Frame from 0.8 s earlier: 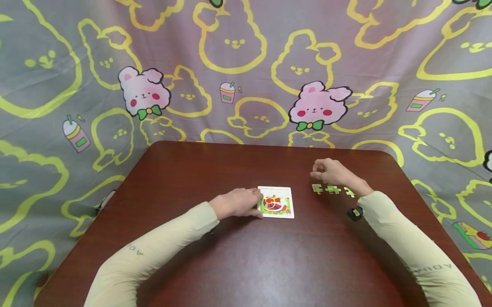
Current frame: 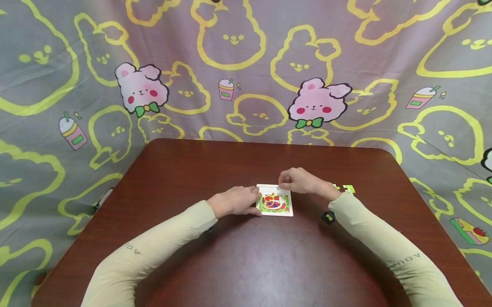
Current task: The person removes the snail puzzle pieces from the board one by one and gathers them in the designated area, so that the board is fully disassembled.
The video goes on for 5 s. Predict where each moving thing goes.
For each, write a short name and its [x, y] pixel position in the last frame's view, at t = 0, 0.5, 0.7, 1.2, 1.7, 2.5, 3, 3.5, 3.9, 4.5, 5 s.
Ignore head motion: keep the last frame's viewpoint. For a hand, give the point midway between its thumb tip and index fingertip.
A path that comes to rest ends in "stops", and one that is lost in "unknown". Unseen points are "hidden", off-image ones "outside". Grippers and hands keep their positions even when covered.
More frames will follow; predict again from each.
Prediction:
green and red puzzle piece: [264, 200] [264, 200] [264, 200] [264, 200] [264, 200] [265, 199] [266, 199] [265, 197] [268, 196] [274, 193] [287, 192]
right hand: [280, 188] [272, 198] [270, 200] [268, 200] [268, 200] [267, 198] [268, 195] [268, 194] [270, 196] [278, 193] [290, 190]

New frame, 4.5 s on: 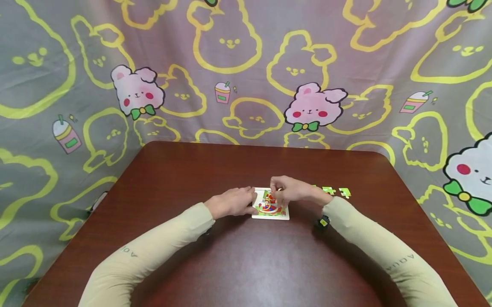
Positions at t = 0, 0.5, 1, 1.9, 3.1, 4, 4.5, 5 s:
green and red puzzle piece: [270, 197] [283, 196] [301, 197] [314, 202] stops
right hand: [274, 197] [286, 194] [302, 195] [316, 202] [318, 207] [296, 197] [281, 196] [274, 198]

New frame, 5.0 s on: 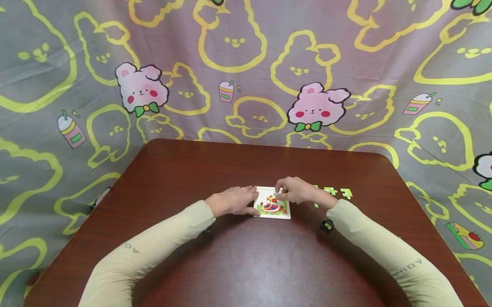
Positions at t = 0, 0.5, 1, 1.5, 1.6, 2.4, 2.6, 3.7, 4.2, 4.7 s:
red, yellow and blue puzzle piece: [271, 201] [271, 201] [272, 201] [272, 200] [272, 200] [275, 200] [280, 198] [320, 186] [329, 189] [334, 200]
right hand: [276, 197] [273, 203] [274, 203] [274, 202] [274, 202] [275, 203] [280, 201] [319, 189] [329, 194] [334, 201]

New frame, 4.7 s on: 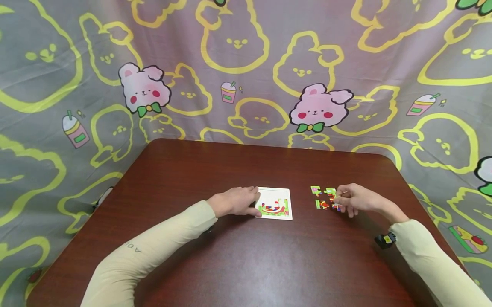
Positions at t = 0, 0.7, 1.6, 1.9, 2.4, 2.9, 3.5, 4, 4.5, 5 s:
right hand: [336, 203] [338, 205] [325, 201] [312, 199] [296, 198] [284, 201] [282, 205] stops

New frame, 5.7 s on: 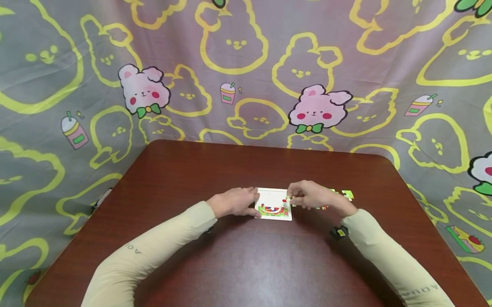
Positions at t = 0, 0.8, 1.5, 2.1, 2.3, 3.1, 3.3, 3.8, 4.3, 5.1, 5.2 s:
green and white puzzle piece: [288, 201] [317, 198] [345, 201] [352, 206] stops
right hand: [290, 202] [318, 198] [345, 201] [352, 206] [352, 206] [348, 204] [340, 203] [318, 200] [296, 196] [275, 203] [273, 205]

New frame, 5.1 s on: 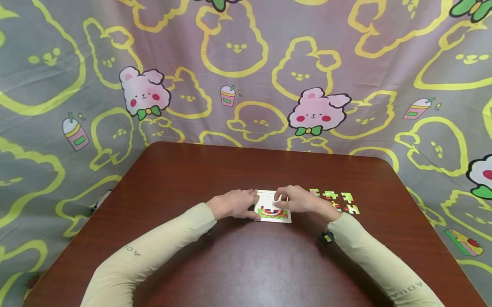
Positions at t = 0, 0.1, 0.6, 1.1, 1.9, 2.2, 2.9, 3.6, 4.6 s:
green corner puzzle piece with purple tip: [263, 214] [263, 214] [263, 214] [263, 213] [264, 212] [264, 211] [278, 205] [300, 208] [318, 217]
right hand: [275, 205] [273, 207] [266, 214] [265, 214] [265, 212] [265, 212] [280, 205] [302, 208] [320, 216]

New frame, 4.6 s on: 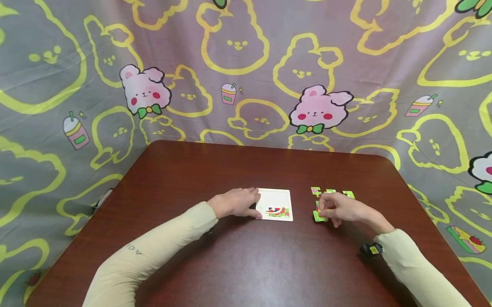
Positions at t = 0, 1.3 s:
green corner puzzle piece with purple tip: [320, 216] [328, 222]

